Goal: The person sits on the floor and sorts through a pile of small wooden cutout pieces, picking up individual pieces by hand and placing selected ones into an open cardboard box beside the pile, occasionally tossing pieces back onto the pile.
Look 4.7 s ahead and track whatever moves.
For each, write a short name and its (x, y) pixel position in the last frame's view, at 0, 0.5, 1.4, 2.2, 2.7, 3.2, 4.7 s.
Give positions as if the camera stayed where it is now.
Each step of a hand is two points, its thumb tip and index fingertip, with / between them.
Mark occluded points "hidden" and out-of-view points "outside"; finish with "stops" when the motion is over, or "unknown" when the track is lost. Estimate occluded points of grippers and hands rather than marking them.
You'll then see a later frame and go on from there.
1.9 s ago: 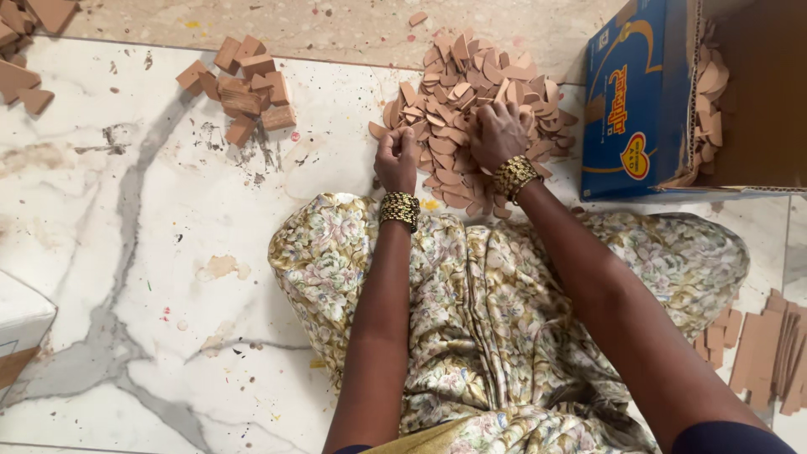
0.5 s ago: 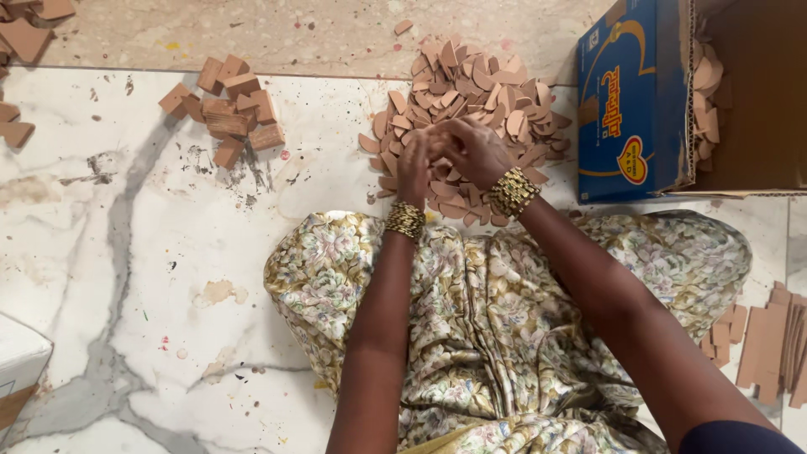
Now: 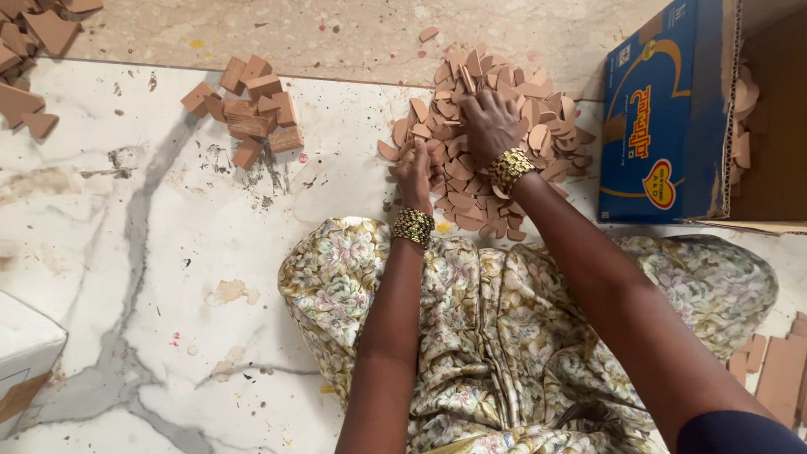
handful of small wooden cutouts: (422, 156) (427, 155) (433, 157) (465, 177) (622, 112) hidden hidden
left hand: (419, 143)/(432, 148) (422, 142)/(439, 142) (425, 144)/(439, 147) (437, 153)/(462, 136) (414, 139)/(430, 135) (436, 146)/(439, 138) (468, 200)/(468, 191)
right hand: (461, 122)/(459, 106) (449, 134)/(450, 131) (483, 129)/(474, 115) (476, 166)/(464, 164) (622, 106)/(620, 110) (740, 113)/(731, 107) (547, 162)/(549, 148)

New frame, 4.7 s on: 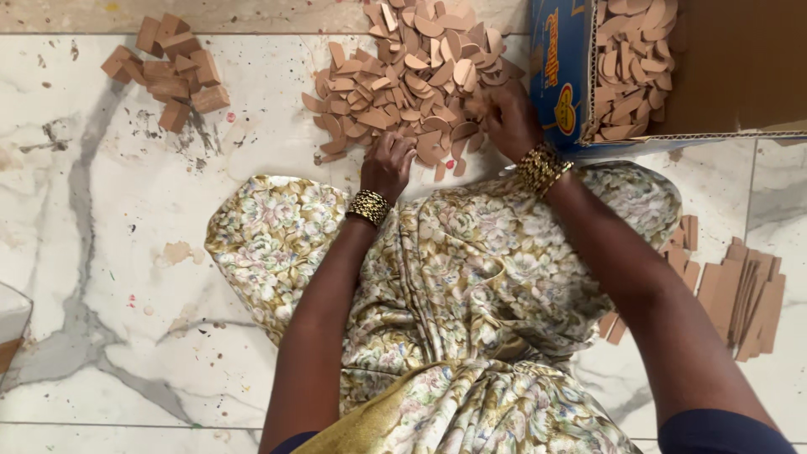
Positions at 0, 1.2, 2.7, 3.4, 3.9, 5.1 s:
handful of small wooden cutouts: (492, 111) (478, 110) (454, 150) (462, 142) (475, 115) (462, 113)
left hand: (413, 152)/(411, 142) (425, 96)/(424, 88) (426, 156)/(423, 149) (445, 153)/(432, 153) (474, 90)/(470, 81) (448, 102)/(446, 87)
right hand: (489, 107)/(488, 91) (471, 89)/(465, 85) (449, 158)/(451, 146) (454, 148)/(462, 136) (478, 72)/(445, 98) (465, 85)/(444, 87)

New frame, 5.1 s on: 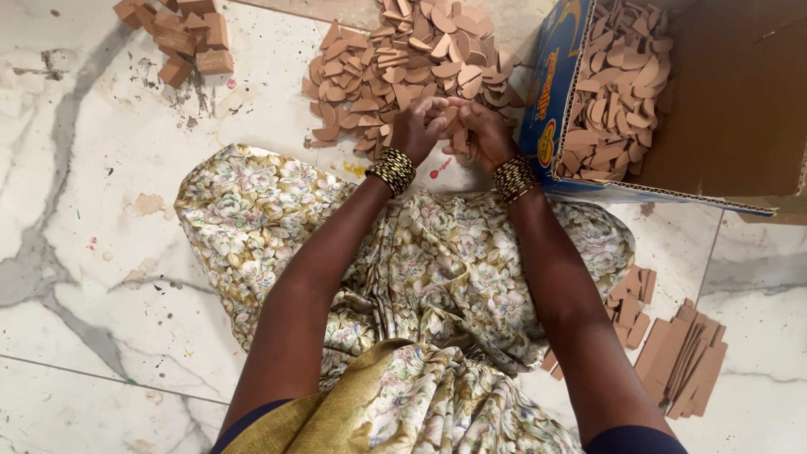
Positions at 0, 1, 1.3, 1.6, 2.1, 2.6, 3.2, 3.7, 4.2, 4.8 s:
handful of small wooden cutouts: hidden hidden hidden hidden hidden hidden (341, 92) (379, 123) (349, 108) (369, 113)
left hand: (447, 116)/(447, 101) (369, 107)/(363, 93) (369, 113)/(342, 76) (384, 143)/(360, 84) (377, 112)/(380, 97) (372, 93)/(369, 93) (354, 80)/(353, 84) (376, 95)/(387, 103) (333, 76)/(355, 94) (361, 84)/(381, 95)

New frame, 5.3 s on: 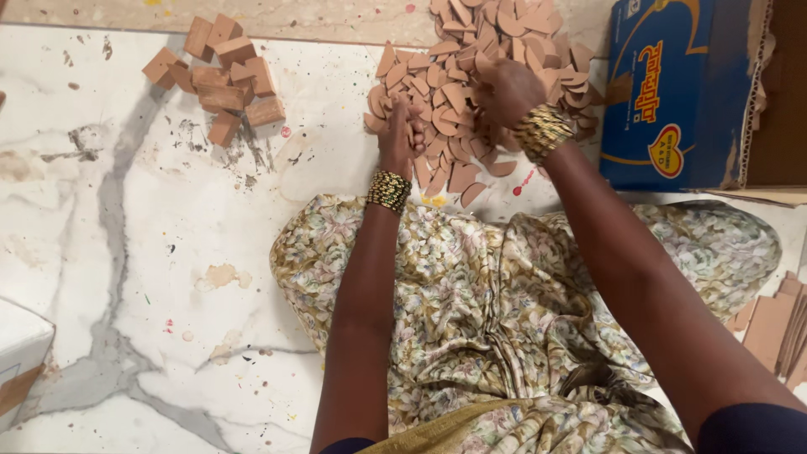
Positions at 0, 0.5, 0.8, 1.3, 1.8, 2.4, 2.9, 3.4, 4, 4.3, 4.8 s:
handful of small wooden cutouts: (411, 126) (416, 131) (418, 128) (379, 124) (380, 122) (386, 128) (455, 141) (552, 125) (541, 125) (537, 125) (529, 137)
left hand: (395, 98)/(419, 112) (407, 105)/(425, 109) (405, 107)/(427, 111) (350, 105)/(373, 108) (338, 108)/(372, 100) (372, 92)/(382, 108) (417, 114)/(423, 119) (424, 142)/(381, 112) (465, 95)/(470, 67) (466, 79)/(475, 54) (480, 97)/(477, 59)
right hand: (478, 92)/(477, 82) (471, 91)/(481, 82) (438, 102)/(437, 92) (424, 108)/(425, 102) (436, 98)/(435, 90) (444, 151)/(440, 143) (462, 129)/(450, 131) (555, 99)/(539, 102) (543, 103)/(534, 99) (537, 103)/(527, 98) (539, 94)/(515, 101)

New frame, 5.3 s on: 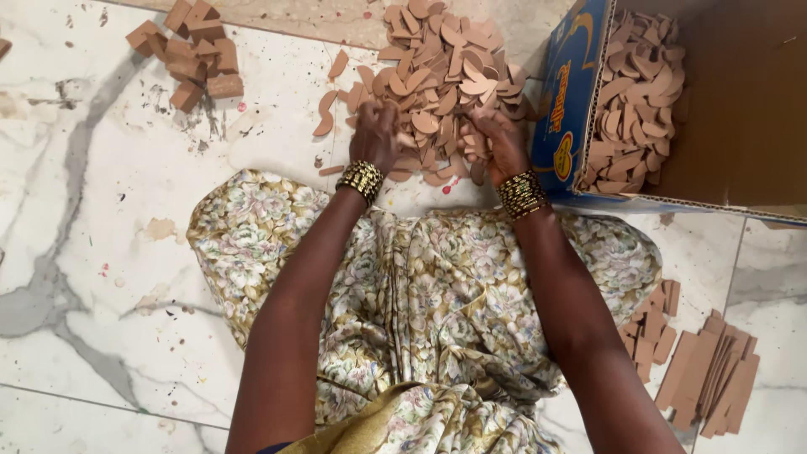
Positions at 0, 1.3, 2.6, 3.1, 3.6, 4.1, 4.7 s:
handful of small wooden cutouts: (475, 140) (494, 121) hidden hidden hidden hidden hidden
handful of small wooden cutouts: hidden hidden hidden hidden hidden (454, 130) (475, 125)
left hand: (392, 130)/(397, 107) (374, 111)/(369, 104) (377, 11)/outside (434, 128)/(419, 80) (419, 138)/(418, 119) (433, 103)/(433, 90) (424, 143)/(421, 124)
right hand: (478, 116)/(472, 114) (500, 106)/(497, 95) (449, 154)/(449, 143) (450, 153)/(448, 133) (445, 147)/(440, 127) (454, 115)/(445, 119) (472, 106)/(471, 113)

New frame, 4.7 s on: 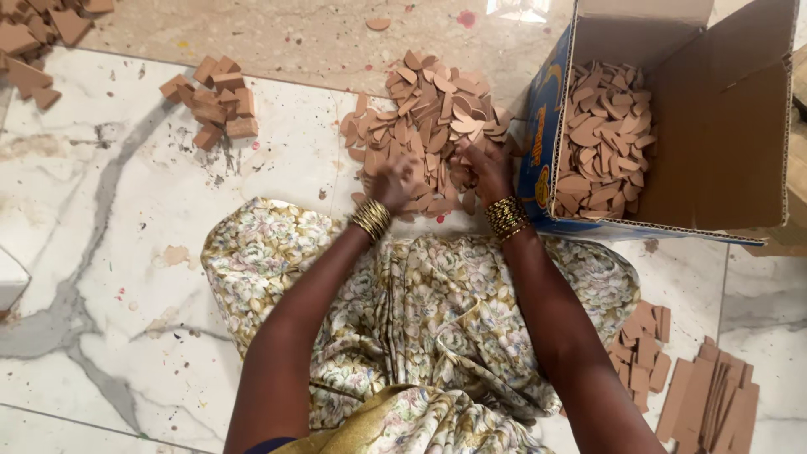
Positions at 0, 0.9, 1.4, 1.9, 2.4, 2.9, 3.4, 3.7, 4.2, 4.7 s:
handful of small wooden cutouts: (468, 161) (495, 179) (483, 186) (470, 195) (436, 193) (430, 170) hidden hidden hidden hidden
left hand: (422, 178)/(419, 161) (374, 170)/(372, 166) (419, 213)/(420, 189) (404, 184)/(401, 168) (406, 169)/(409, 166) (369, 152)/(393, 132) (355, 159)/(335, 147) (369, 209)/(338, 166) (401, 208)/(395, 169) (374, 172)/(369, 159)
right hand: (464, 144)/(464, 151) (488, 165)/(498, 147) (481, 246)/(491, 231) (462, 200)/(476, 192) (433, 186)/(440, 173) (425, 153)/(428, 148) (731, 135)/(743, 127) (471, 188)/(475, 169) (431, 210)/(437, 186) (450, 182)/(453, 166)

